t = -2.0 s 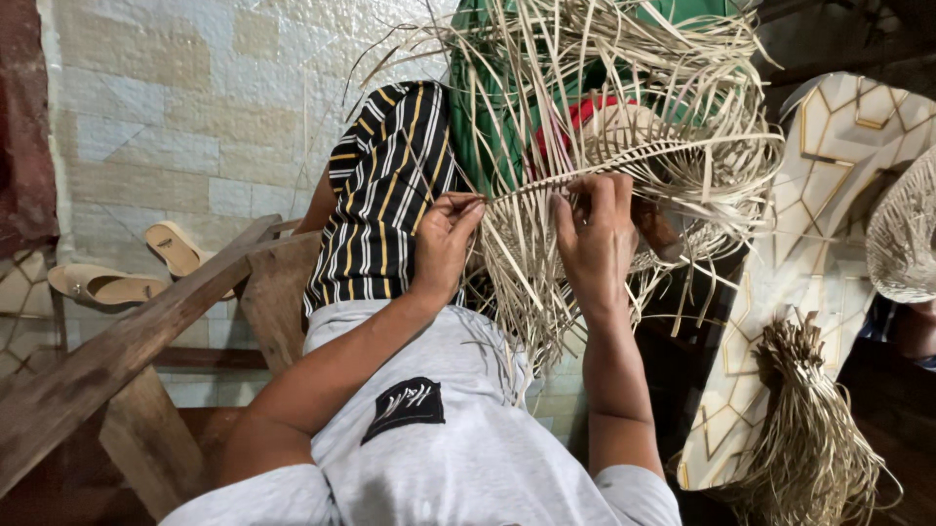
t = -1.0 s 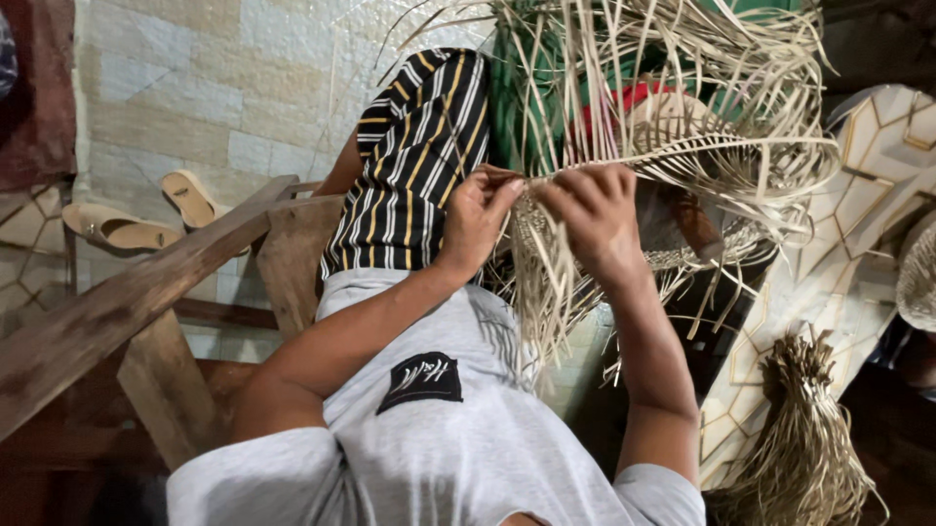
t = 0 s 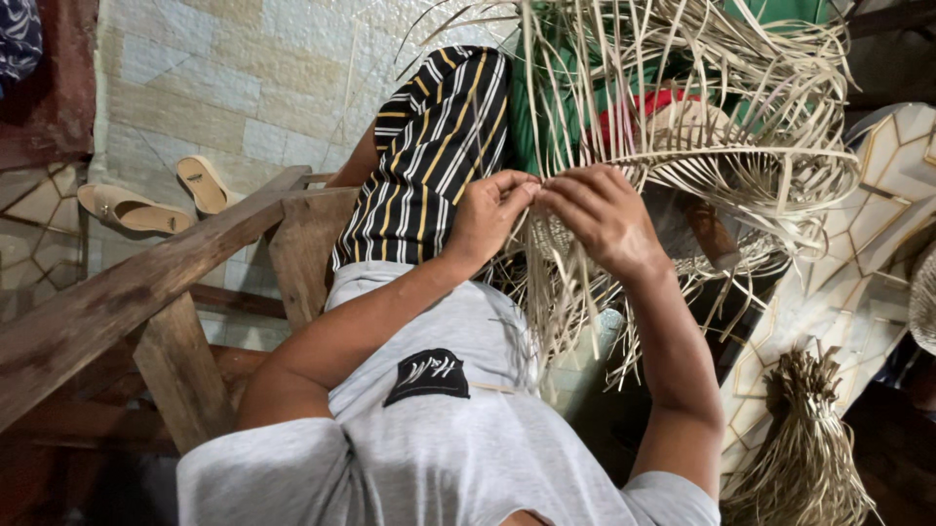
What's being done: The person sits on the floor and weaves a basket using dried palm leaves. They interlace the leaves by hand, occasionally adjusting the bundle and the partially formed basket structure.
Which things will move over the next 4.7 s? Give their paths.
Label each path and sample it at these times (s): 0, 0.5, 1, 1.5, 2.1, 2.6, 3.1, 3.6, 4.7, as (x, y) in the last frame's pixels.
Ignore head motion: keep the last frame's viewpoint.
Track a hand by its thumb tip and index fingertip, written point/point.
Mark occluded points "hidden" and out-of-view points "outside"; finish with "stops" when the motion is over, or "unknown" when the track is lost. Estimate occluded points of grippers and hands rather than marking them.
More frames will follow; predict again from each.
partly woven palm leaf basket: (684, 184) (684, 186) (685, 186) (686, 185) (688, 186) (690, 186) (685, 185) (689, 184) (706, 186)
left hand: (536, 187)/(545, 181) (534, 192)/(545, 180) (540, 195)/(551, 189) (553, 184)/(549, 195) (563, 188)/(562, 185) (562, 178)/(560, 187) (553, 186)/(553, 166) (589, 171)/(583, 177) (598, 187)/(592, 187)
right hand: (549, 203)/(542, 197) (549, 197)/(555, 190) (552, 185)/(548, 176) (558, 201)/(556, 196) (565, 206)/(561, 205) (579, 188)/(573, 191) (582, 146)/(573, 149) (584, 196)/(582, 200) (603, 170)/(593, 169)

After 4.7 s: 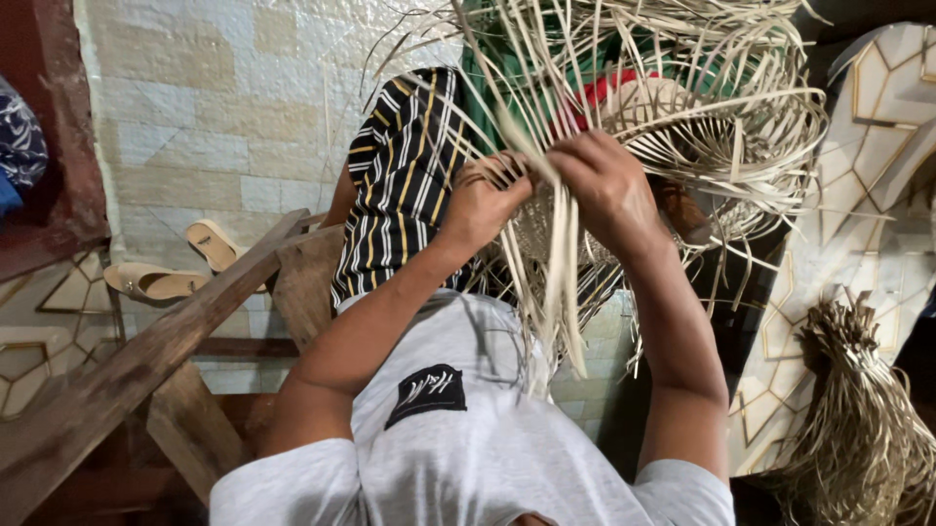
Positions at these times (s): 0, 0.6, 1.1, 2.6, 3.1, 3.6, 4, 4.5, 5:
partly woven palm leaf basket: (652, 165) (654, 163) (665, 161) (666, 166) (666, 166) (674, 163) (672, 166) (673, 167) (653, 176)
left hand: (547, 187)/(543, 188) (552, 163)/(539, 191) (558, 160)/(545, 190) (549, 160)/(541, 184) (571, 160)/(557, 178) (567, 167)/(566, 160) (534, 160)/(545, 162) (545, 158)/(548, 162) (513, 164)/(530, 149)
right hand: (551, 169)/(543, 169) (553, 190)/(550, 189) (558, 142)/(550, 136) (568, 170)/(565, 166) (577, 191)/(566, 179) (577, 183)/(568, 177) (583, 203)/(571, 191) (556, 103)/(580, 92) (576, 218)/(574, 222)

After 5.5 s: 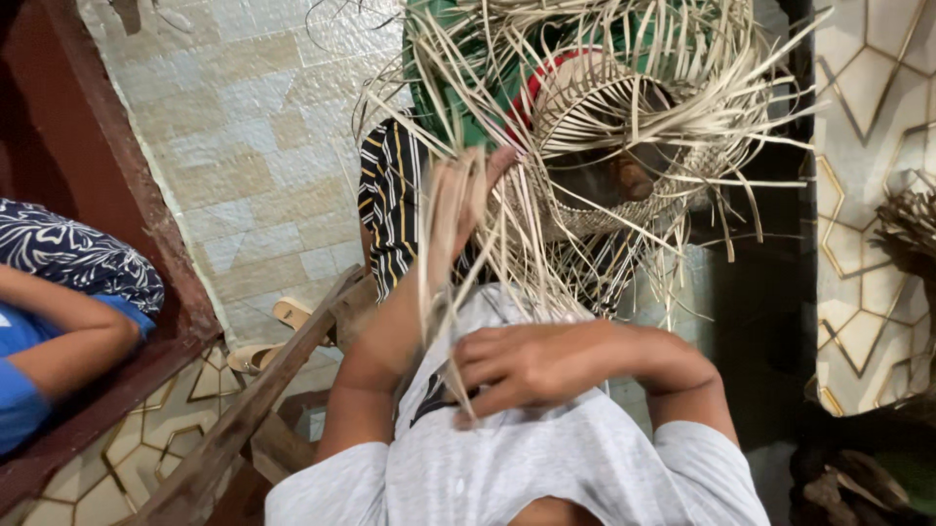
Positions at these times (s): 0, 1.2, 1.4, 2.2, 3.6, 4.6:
left hand: (521, 156)/(489, 200) (527, 152)/(488, 205) (509, 148)/(485, 192) (485, 177)/(474, 197) (511, 155)/(478, 178) (500, 152)/(483, 154)
right hand: (482, 400)/(450, 416) (558, 299)/(551, 274) (590, 341)/(586, 351) (524, 200)/(522, 198) (588, 255)/(583, 260) (652, 299)/(646, 298)

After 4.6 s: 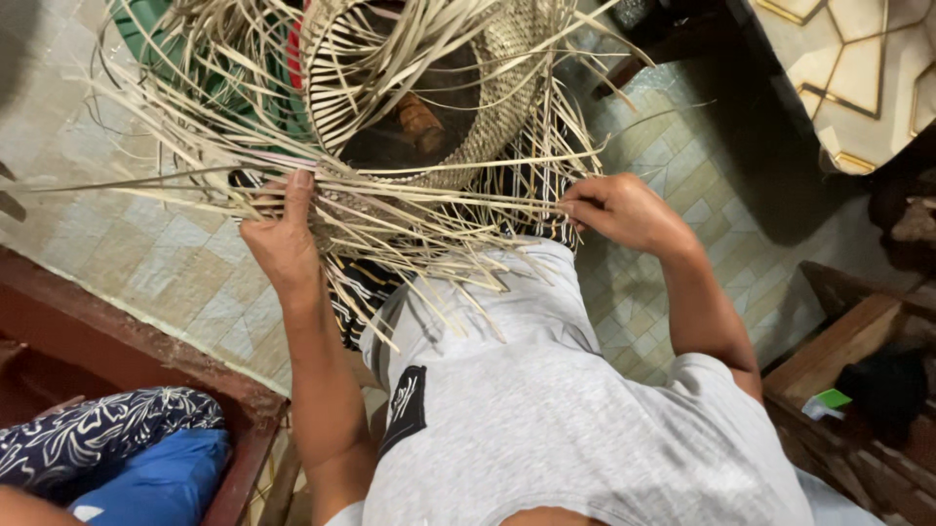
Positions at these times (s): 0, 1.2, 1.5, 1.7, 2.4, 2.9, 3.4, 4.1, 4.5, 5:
partly woven palm leaf basket: (407, 95) (403, 94) (403, 94) (403, 94) (373, 125) (380, 124) (369, 148) (371, 148) (385, 130) (355, 157)
left hand: (313, 172)/(303, 182) (535, 265)/(535, 259) (539, 251)/(543, 243) (530, 246)/(537, 238) (506, 438)/(517, 437) (326, 247)/(311, 240) (291, 258)/(301, 259) (307, 240)/(315, 241) (304, 241)/(321, 236) (290, 247)/(306, 249)
right hand: (566, 210)/(563, 211) (560, 234)/(565, 240) (560, 224)/(570, 236) (551, 220)/(562, 238) (301, 213)/(292, 223) (326, 275)/(311, 303) (378, 310)/(372, 318) (379, 296)/(366, 292) (440, 407)/(425, 389) (354, 286)/(357, 282)

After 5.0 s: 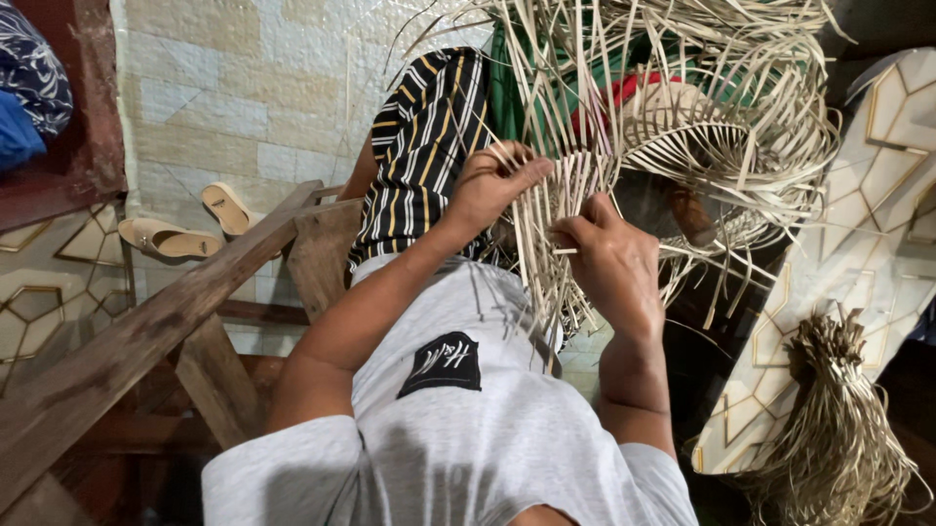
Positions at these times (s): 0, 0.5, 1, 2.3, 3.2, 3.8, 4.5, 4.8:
thin dried palm leaf strip: hidden hidden hidden hidden (564, 273) (556, 285) (672, 286) (695, 285)
left hand: (554, 162)/(541, 171) (563, 158)/(542, 174) (579, 161)/(554, 170) (580, 156)/(559, 159) (553, 290)/(547, 277) (452, 211)/(439, 164) (528, 312)/(519, 317) (540, 304)/(523, 305)
right hand: (552, 233)/(558, 234) (571, 271)/(571, 262) (550, 232)/(566, 224) (794, 480)/(790, 500) (547, 286)/(532, 287) (579, 312)/(579, 306) (695, 284)/(687, 291) (812, 292)/(809, 282)

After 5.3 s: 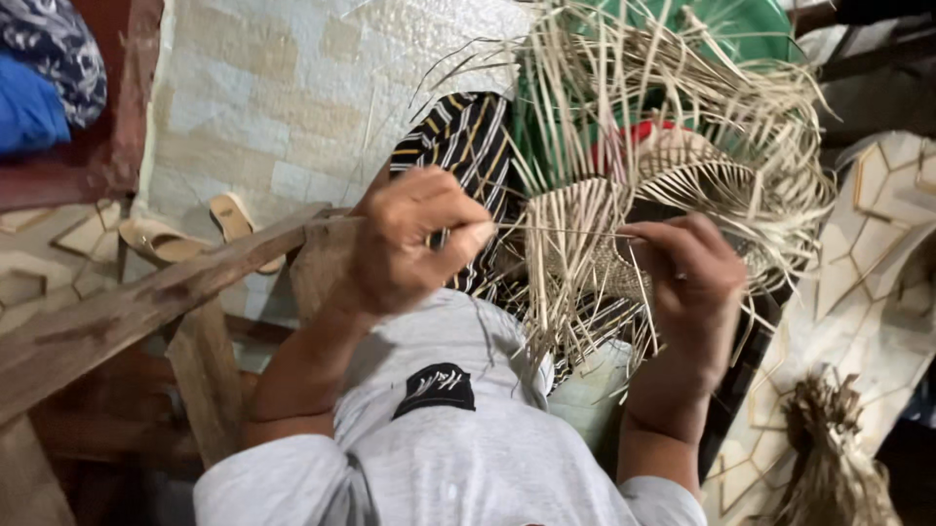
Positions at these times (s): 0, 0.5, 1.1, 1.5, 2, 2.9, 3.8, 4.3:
thin dried palm leaf strip: (556, 229) (530, 193) (540, 194) (540, 191) hidden hidden hidden hidden
left hand: (495, 235)/(492, 241) (493, 181)/(497, 178) (532, 200)/(526, 197) (526, 200)/(531, 194) (532, 192)/(531, 191) stops
right hand: (625, 240)/(616, 234) (555, 196)/(566, 195) (549, 200)/(559, 198) (548, 198)/(558, 197) (545, 195)/(557, 194) (685, 179)/(690, 175) (609, 184)/(620, 177) (578, 195)/(606, 177)

